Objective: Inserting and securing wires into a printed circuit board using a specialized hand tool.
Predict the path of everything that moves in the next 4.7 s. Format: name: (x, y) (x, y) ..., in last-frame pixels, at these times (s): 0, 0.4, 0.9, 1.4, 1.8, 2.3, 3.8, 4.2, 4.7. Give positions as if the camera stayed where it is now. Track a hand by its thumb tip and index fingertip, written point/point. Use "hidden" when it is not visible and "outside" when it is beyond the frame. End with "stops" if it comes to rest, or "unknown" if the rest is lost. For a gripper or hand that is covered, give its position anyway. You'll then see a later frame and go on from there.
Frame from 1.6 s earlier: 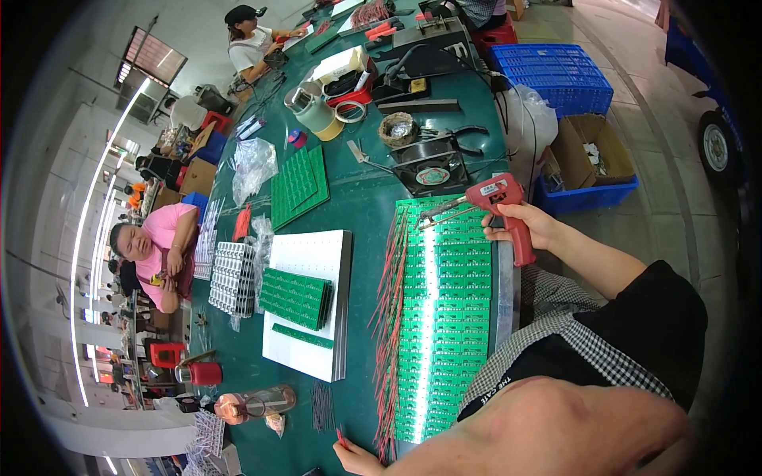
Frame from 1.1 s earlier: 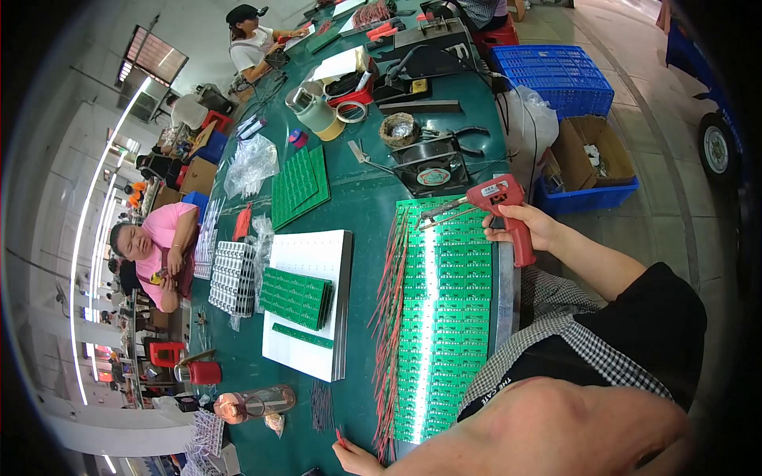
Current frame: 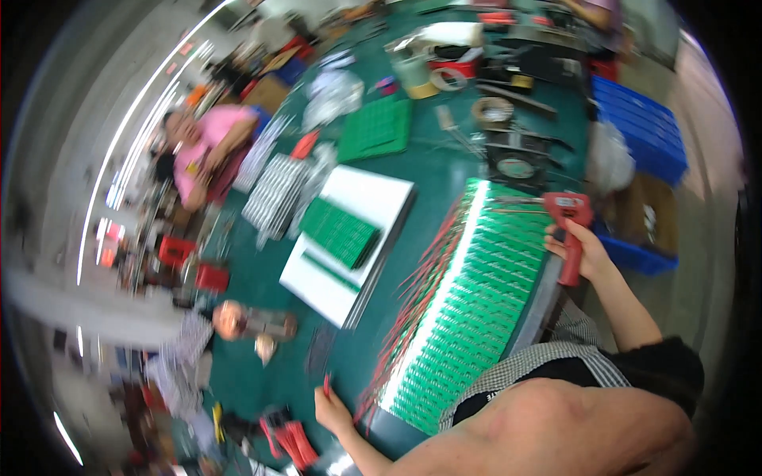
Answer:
red soldering gun: (569, 215) (574, 211) (567, 216) (570, 213) (570, 196) (575, 198) (574, 209) stops
small bunch of red wires: (327, 386) (330, 380) (323, 385) (327, 384) (293, 401) (295, 424) (299, 415) stops
left hand: (329, 389)/(328, 391) (331, 384)/(330, 386) (327, 388)/(325, 391) (329, 388)/(329, 390) (295, 399)/(298, 400) (288, 415)/(304, 416) stops
right hand: (570, 219)/(555, 218) (576, 219)/(561, 215) (566, 222)/(554, 215) (570, 220)/(557, 217) (573, 209)/(557, 204) (576, 210)/(561, 203) (577, 218)/(559, 213) stops

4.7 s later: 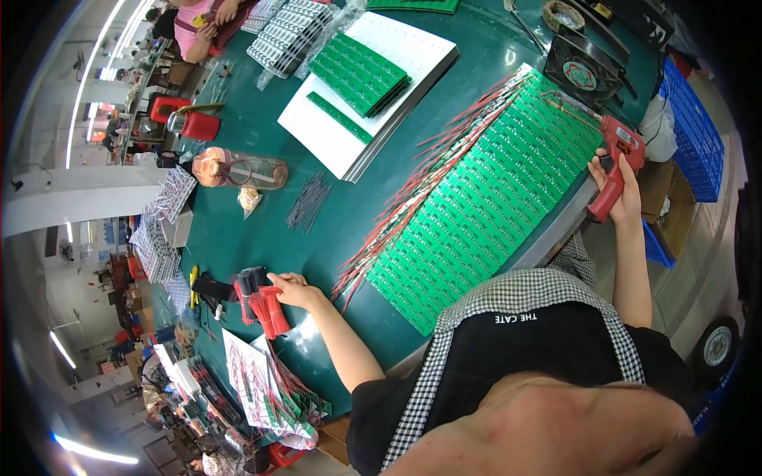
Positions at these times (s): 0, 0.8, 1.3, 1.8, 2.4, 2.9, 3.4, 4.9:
red soldering gun: (621, 146) (619, 142) (618, 129) (614, 119) (608, 115) (613, 140) (612, 150) (616, 146)
small bunch of red wires: (274, 282) (274, 283) (278, 278) (275, 270) (279, 254) (284, 250) (284, 257) (282, 260)
left hand: (266, 275)/(287, 282) (267, 276)/(287, 281) (273, 266)/(295, 270) (271, 259)/(294, 260) (277, 246)/(295, 251) (291, 250)/(282, 263) (286, 259)/(285, 267) (286, 261)/(285, 271)
right hand: (623, 157)/(605, 143) (619, 152)/(603, 137) (617, 142)/(603, 127) (611, 128)/(600, 111) (608, 125)/(595, 109) (609, 151)/(597, 134) (611, 156)/(600, 142) (616, 156)/(600, 142)

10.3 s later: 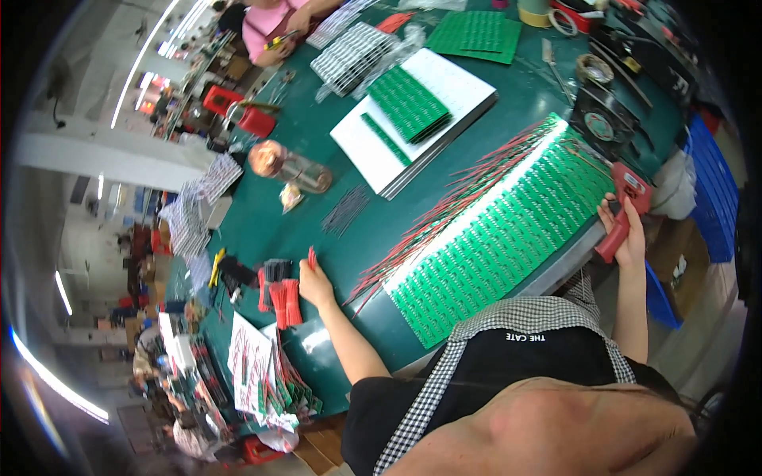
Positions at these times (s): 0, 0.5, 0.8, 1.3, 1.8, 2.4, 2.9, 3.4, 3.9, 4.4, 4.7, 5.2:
red soldering gun: (631, 194) (631, 197) (634, 190) (637, 192) (630, 195) (630, 195) (631, 194) (639, 185) stops
small bunch of red wires: (312, 258) (310, 260) (281, 273) (315, 256) (317, 259) (315, 266) (312, 270) (315, 270) (319, 267) (320, 263) (316, 279) (316, 279)
left hand: (314, 260)/(309, 264) (310, 261)/(309, 266) (287, 269)/(290, 268) (315, 260)/(314, 262) (314, 267)/(309, 264) (304, 265)/(302, 261) (300, 267)/(299, 263) (302, 273)/(303, 269) (315, 276)/(315, 272) (320, 273)/(319, 270) (328, 253)/(322, 245) (351, 205)/(346, 199)
right hand: (628, 201)/(615, 188) (630, 204)/(617, 191) (631, 202)/(618, 187) (633, 203)/(622, 188) (631, 205)/(617, 193) (631, 203)/(618, 190) (632, 204)/(618, 191) (638, 198)/(625, 185) (640, 197)/(628, 184) stops

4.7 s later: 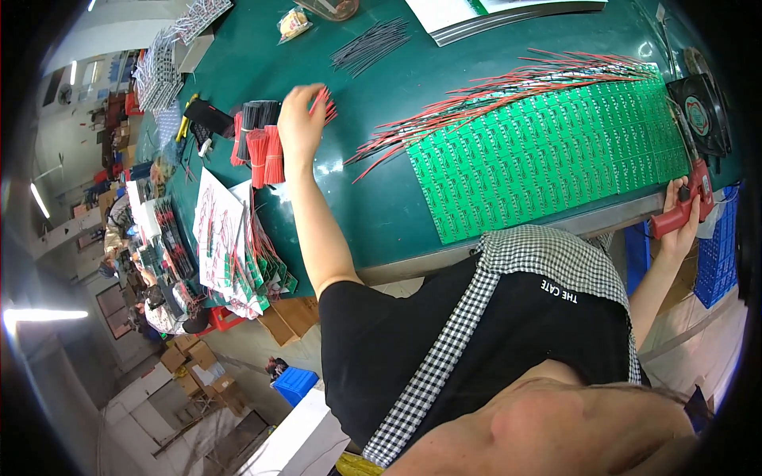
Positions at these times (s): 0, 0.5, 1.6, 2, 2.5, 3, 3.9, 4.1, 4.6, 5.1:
red soldering gun: (699, 190) (700, 192) (702, 193) (701, 193) (699, 190) (694, 185) (675, 170) (669, 172) (662, 169) (667, 174)
small bunch of black wires: hidden (374, 44) (346, 40) (352, 50) (361, 62) (358, 69) (608, 220) (606, 222) (604, 219) (606, 215)
left hand: (330, 96)/(323, 86) (371, 44)/(366, 35) (355, 42)/(359, 43) (356, 49)/(361, 49) (365, 62)/(365, 63) (362, 65)/(363, 61) (603, 221)/(611, 215) (603, 223)/(614, 213) (607, 212)/(605, 215) (606, 216)/(606, 217)

